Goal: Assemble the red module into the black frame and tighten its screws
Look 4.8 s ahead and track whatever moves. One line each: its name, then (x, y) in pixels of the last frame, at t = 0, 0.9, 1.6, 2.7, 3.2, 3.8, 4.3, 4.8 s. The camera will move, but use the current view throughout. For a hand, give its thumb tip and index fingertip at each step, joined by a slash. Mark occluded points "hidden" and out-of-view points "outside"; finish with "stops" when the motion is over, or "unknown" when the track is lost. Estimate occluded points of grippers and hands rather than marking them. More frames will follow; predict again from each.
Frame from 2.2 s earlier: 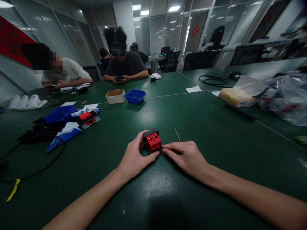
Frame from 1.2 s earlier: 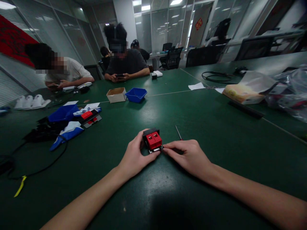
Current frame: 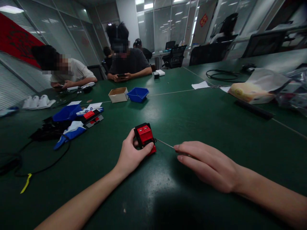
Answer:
red module: (145, 135) (145, 137) (146, 136) (147, 137) (148, 137) (88, 147) (72, 153) (69, 155)
black frame: (139, 129) (139, 129) (140, 129) (142, 129) (143, 130) (83, 144) (69, 148) (66, 156)
screwdriver: (173, 148) (174, 153) (175, 156) (164, 164) (165, 165) (175, 145) (175, 145) (181, 142)
left hand: (154, 143)/(146, 131) (154, 144)/(147, 132) (155, 145)/(147, 132) (155, 146)/(149, 133) (155, 147)/(148, 132) (91, 151)/(85, 133) (76, 154)/(67, 138) (102, 119)/(97, 110)
right hand: (193, 165)/(177, 160) (195, 172)/(177, 166) (183, 171)/(174, 165) (176, 186)/(167, 177) (176, 181)/(168, 175) (179, 145)/(175, 142) (178, 145)/(173, 140) (180, 140)/(176, 136)

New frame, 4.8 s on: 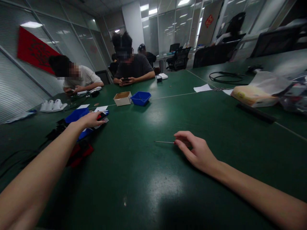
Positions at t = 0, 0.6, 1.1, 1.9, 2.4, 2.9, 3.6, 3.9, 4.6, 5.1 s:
screwdriver: (173, 142) (174, 139) (178, 136) stops
red and white module: (102, 119) (102, 119) (117, 126) (147, 139) (156, 146) (156, 144) (158, 145) (159, 146) (159, 151) (155, 155)
black frame: (102, 117) (140, 145) (171, 160) (174, 136) (167, 146) (157, 152) (159, 152) (160, 153) (161, 157) (161, 150)
left hand: (108, 121)/(103, 113) (138, 133)/(143, 134) (112, 115)/(105, 111) (150, 145)/(147, 132) (163, 161)/(157, 138) (162, 170)/(151, 134) (159, 163)/(153, 134) (157, 163)/(152, 134) (138, 134)/(135, 124) (165, 172)/(160, 139)
right hand: (178, 142)/(174, 138) (177, 141)/(176, 142) (172, 143)/(169, 140) (182, 129)/(179, 125) (179, 174)/(164, 159) (169, 162)/(157, 153) (162, 166)/(157, 134) (163, 167)/(158, 135) (165, 170)/(159, 136) (164, 168)/(156, 154)

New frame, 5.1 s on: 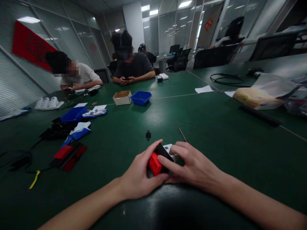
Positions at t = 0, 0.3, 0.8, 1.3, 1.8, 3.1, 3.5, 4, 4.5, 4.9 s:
screwdriver: (183, 135) (183, 135) (183, 135) (183, 135) (183, 135) (183, 135) (183, 135) (183, 135) (183, 135) (179, 143)
red and white module: (159, 160) (164, 160) (153, 158) (137, 139) (157, 148) (156, 146) (156, 145) (155, 145) (153, 145) (149, 144)
black frame: (163, 153) (160, 161) (147, 149) (131, 129) (153, 138) (152, 137) (152, 137) (151, 137) (149, 135) (145, 133)
small black retaining clip: (148, 135) (148, 135) (148, 135) (152, 138) (157, 159) (156, 158) (160, 155) (159, 152) (157, 152) (151, 149)
left hand: (168, 178)/(163, 142) (160, 178)/(164, 147) (158, 169)/(154, 141) (140, 138)/(137, 132) (159, 173)/(155, 136) (156, 164)/(154, 139) (157, 163)/(153, 137) (156, 161)/(153, 136) (161, 155)/(153, 141) (156, 150)/(150, 139)
right hand: (166, 173)/(159, 158) (174, 174)/(162, 147) (163, 169)/(155, 144) (151, 141)/(149, 139) (167, 165)/(159, 162) (165, 160)/(157, 159) (170, 154)/(165, 154) (167, 151)/(162, 152) (167, 152)/(163, 151) (187, 146)/(181, 143)

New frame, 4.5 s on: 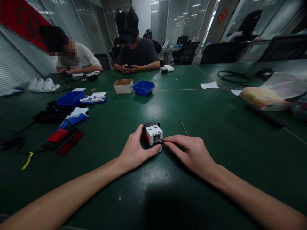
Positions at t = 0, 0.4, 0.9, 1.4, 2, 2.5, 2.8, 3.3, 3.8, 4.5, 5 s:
screwdriver: (185, 129) (182, 135) (181, 148) (182, 140) (180, 142) (180, 142) (180, 142) (178, 151) (174, 156) (177, 151) (167, 160)
red and white module: (154, 135) (149, 134) (147, 133) (148, 135) (148, 134) (147, 135) (148, 135) (147, 133) stops
black frame: (150, 125) (146, 122) stops
small black retaining clip: (157, 142) (152, 139) (150, 138) (150, 139) (149, 141) (149, 142) (149, 141) stops
left hand: (162, 146)/(154, 131) (156, 141)/(151, 129) (154, 140)/(150, 128) (154, 141)/(151, 127) (154, 143)/(150, 128) (154, 143)/(151, 128) (153, 143)/(151, 129) stops
right hand: (168, 143)/(163, 143) (189, 140)/(183, 136) (200, 166)/(185, 160) (194, 149)/(188, 148) (190, 146)/(185, 147) (191, 147)/(186, 148) (192, 148)/(187, 149) (190, 168)/(181, 164) (186, 172)/(174, 165) (191, 164)/(181, 157) (191, 176)/(172, 172)

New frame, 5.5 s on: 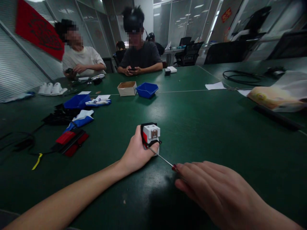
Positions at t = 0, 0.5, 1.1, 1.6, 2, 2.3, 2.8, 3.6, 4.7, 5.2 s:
red module: (72, 141) (72, 141) (72, 141) (72, 141) (72, 141) (72, 141) (72, 141) (72, 138) (175, 149) (177, 147)
black frame: (71, 142) (71, 142) (72, 137) (73, 134) (74, 131) (131, 142) (168, 158) (172, 160) (172, 156) (173, 153)
screwdriver: (173, 167) (176, 166) (181, 162) (185, 148) (182, 138) (182, 136) (176, 142) (175, 141) hidden hidden
red and white module: (152, 134) (149, 134) (101, 108) (100, 112) stops
black frame: (147, 125) (144, 125) (117, 117) (100, 112) stops
left hand: (157, 143)/(152, 132) (151, 142)/(142, 122) (103, 115)/(99, 105) (93, 127)/(79, 115) (83, 130)/(74, 124) (133, 130)/(134, 128) (168, 143)/(166, 141) (79, 137)/(67, 142) (175, 179)/(165, 129) (177, 173)/(170, 136)
right hand: (186, 183)/(176, 174) (187, 181)/(178, 175) (188, 171)/(175, 160) (189, 155)/(181, 147) (186, 142)/(179, 137) (182, 139)/(179, 137) (180, 144)/(177, 143) (176, 143)/(174, 148) (199, 174)/(184, 169) (191, 171)/(189, 171)

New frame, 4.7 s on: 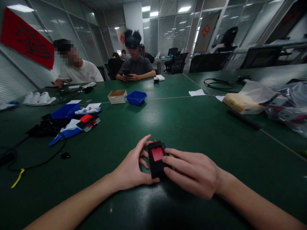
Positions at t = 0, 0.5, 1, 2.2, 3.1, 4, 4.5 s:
red module: (157, 154) (158, 152) (159, 152) (162, 166) (164, 161) (138, 146) (140, 147)
black frame: (158, 160) (159, 158) (160, 160) (155, 160) (160, 146) (143, 144) (144, 143)
screwdriver: hidden hidden hidden (149, 153) hidden (159, 153) (162, 153)
small black retaining clip: (65, 155) (65, 155) (65, 155) hidden hidden (140, 139) (141, 140)
left hand: (158, 182)/(151, 136) (161, 176)/(155, 142) (160, 179)/(158, 145) (78, 154)/(81, 151) (168, 178)/(166, 147) (133, 134)/(145, 137) (132, 134)/(146, 136)
right hand: (175, 175)/(164, 171) (171, 173)/(170, 173) (169, 174)/(163, 161) (159, 186)/(154, 148) (158, 170)/(162, 146) (148, 166)/(150, 156) (156, 154)/(155, 158)

